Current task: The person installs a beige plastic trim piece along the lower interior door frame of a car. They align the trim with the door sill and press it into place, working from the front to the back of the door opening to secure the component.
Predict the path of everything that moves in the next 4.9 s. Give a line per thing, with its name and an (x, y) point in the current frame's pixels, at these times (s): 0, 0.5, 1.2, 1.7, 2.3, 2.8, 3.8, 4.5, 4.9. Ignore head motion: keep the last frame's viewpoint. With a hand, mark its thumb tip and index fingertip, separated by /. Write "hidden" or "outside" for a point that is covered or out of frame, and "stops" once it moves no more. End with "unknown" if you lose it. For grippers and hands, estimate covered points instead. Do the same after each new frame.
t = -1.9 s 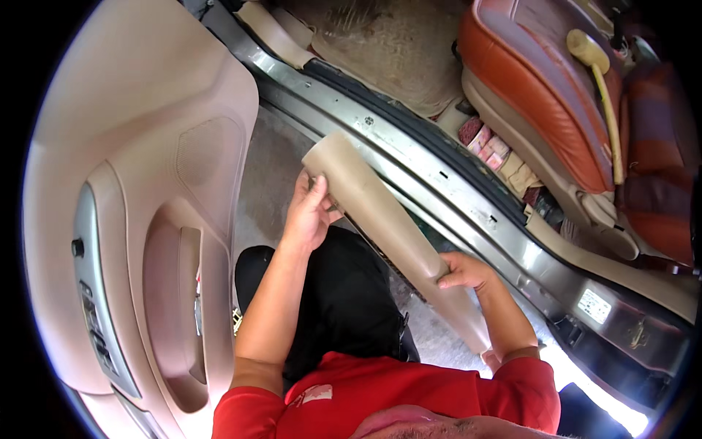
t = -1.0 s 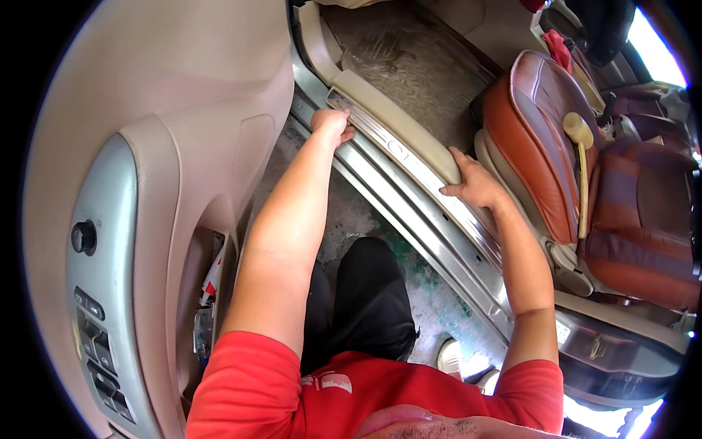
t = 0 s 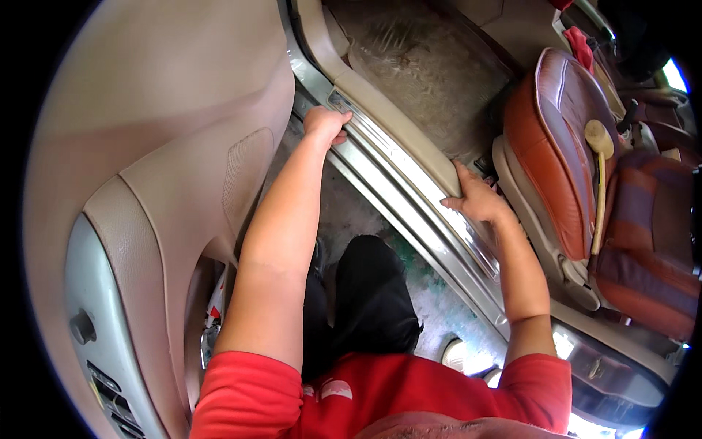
long beige sill trim with chrome CHERY plate: (414, 161) (415, 165) (436, 198) (430, 203) (425, 189) (420, 184) (444, 206) (428, 183) (429, 181)
left hand: (349, 114)/(341, 120) (347, 116)/(333, 122) (372, 100)/(370, 91) (363, 98)/(362, 88) (360, 90)/(357, 82) (361, 89)/(358, 81) (362, 101)/(366, 92) (393, 112)/(389, 108) (396, 112)/(391, 107)
right hand: (443, 206)/(456, 163) (441, 204)/(454, 163) (489, 235)/(486, 226) (469, 243)/(490, 238) (473, 222)/(485, 224) (474, 212)/(482, 218) (496, 277)/(516, 261) (512, 275)/(522, 264) (512, 272)/(522, 253)

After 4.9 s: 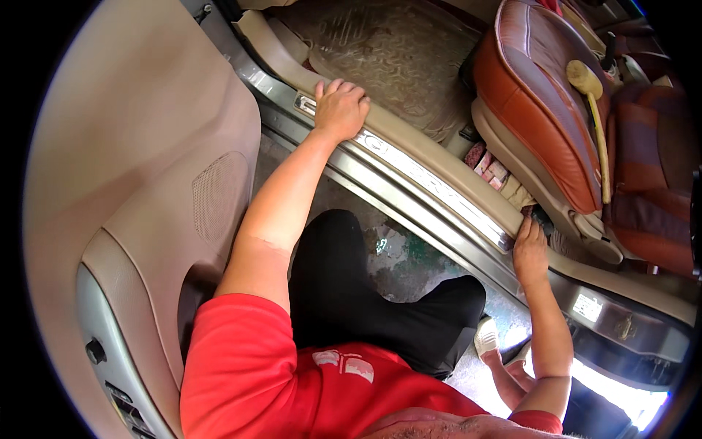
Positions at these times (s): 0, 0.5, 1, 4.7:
long beige sill trim with chrome CHERY plate: (417, 159) (413, 159) (421, 165) (402, 137)
left hand: (367, 99)/(362, 95) (364, 97)/(359, 92) (377, 100)/(370, 94) (423, 106)/(409, 95)
right hand: (524, 237)/(531, 215) (520, 230)/(527, 212) (527, 240)/(528, 218) (527, 200)/(535, 207)

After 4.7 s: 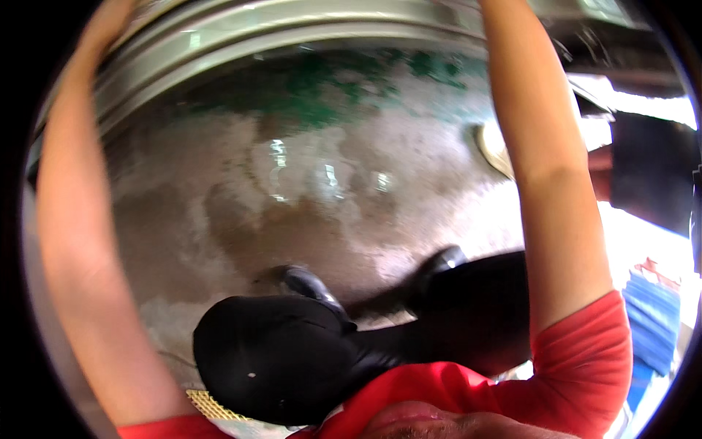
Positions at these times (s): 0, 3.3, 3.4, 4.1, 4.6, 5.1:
long beige sill trim with chrome CHERY plate: (154, 9) outside outside outside (187, 1) (196, 6)
left hand: outside outside outside outside/(128, 2) unknown

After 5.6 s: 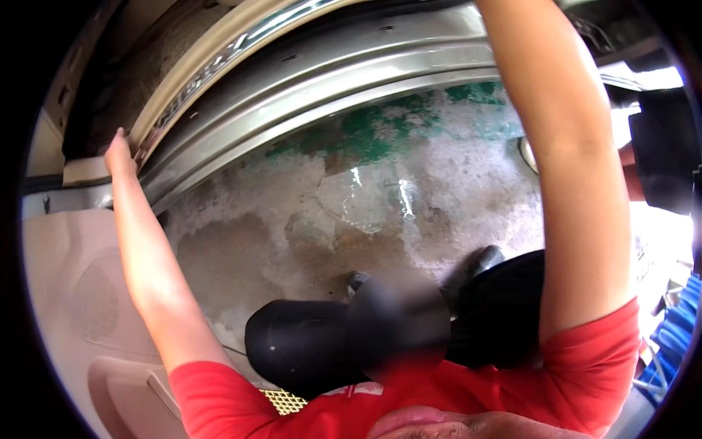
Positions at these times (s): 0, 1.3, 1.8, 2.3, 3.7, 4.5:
long beige sill trim with chrome CHERY plate: (233, 38) (263, 47) (129, 122) hidden (262, 31) (251, 48)
curved beige kick panel trim: (86, 170) (86, 170) (86, 170) (86, 170) (86, 170) (91, 136)
left hand: (131, 116)/(133, 133) (143, 124)/(147, 128) (116, 144)/(118, 139) (136, 149)/(136, 145) (135, 161)/(123, 165) (108, 150)/(105, 166)

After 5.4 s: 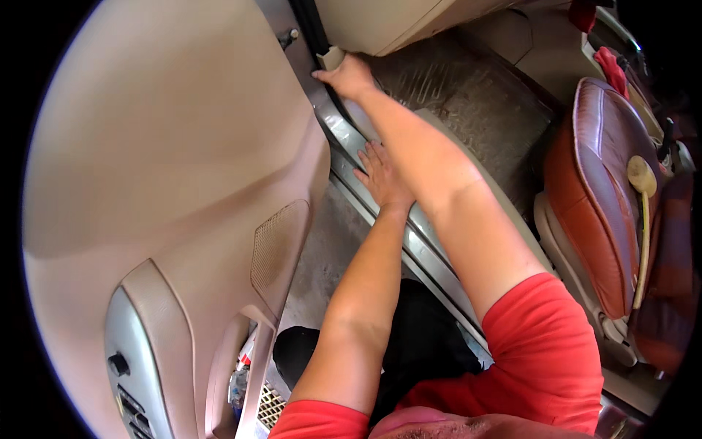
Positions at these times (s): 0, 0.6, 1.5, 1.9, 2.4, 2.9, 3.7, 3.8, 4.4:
long beige sill trim with chrome CHERY plate: (494, 192) (494, 192) (494, 192) (494, 192) (462, 179) (476, 180) stops
curved beige kick panel trim: (351, 88) (356, 99) (360, 110) (359, 104) (367, 91) stops
left hand: (411, 163)/(373, 141) (414, 157)/(391, 136) (413, 157)/(382, 137) (414, 152)/(374, 143) (406, 157)/(371, 144) (390, 155)/(362, 146) (382, 159)/(354, 149) (382, 159)/(352, 146) (325, 99)/(312, 97)
right hand: (315, 76)/(340, 53) (329, 76)/(348, 59) (340, 90)/(365, 71) (339, 91)/(363, 74) (393, 118)/(401, 109) (379, 96)/(383, 94) (356, 76)/(351, 94) (356, 76)/(350, 94) (345, 86)/(340, 88)

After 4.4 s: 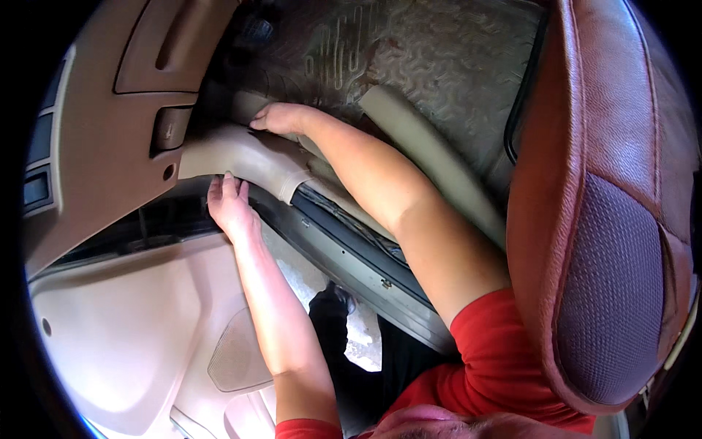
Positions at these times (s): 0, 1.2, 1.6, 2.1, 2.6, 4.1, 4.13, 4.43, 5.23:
curved beige kick panel trim: (239, 156) (243, 158) (247, 162) (236, 170) (248, 166) (239, 169) (240, 169) (234, 176) (227, 186)
left hand: (225, 174)/(221, 171) (216, 157)/(205, 157) (219, 158)/(208, 159) (218, 159)/(211, 162) (217, 154)/(217, 156) (269, 177)/(260, 171) (267, 178)/(259, 172) (245, 166)/(235, 166) (207, 160)/(211, 162)
right hand: (246, 129)/(252, 125) (208, 115)/(218, 107) (209, 122)/(225, 116) (217, 146)/(232, 124) (214, 141)/(220, 104) (213, 135)/(216, 111) (213, 135)/(216, 111) (214, 130)/(217, 106) (223, 147)/(212, 122)

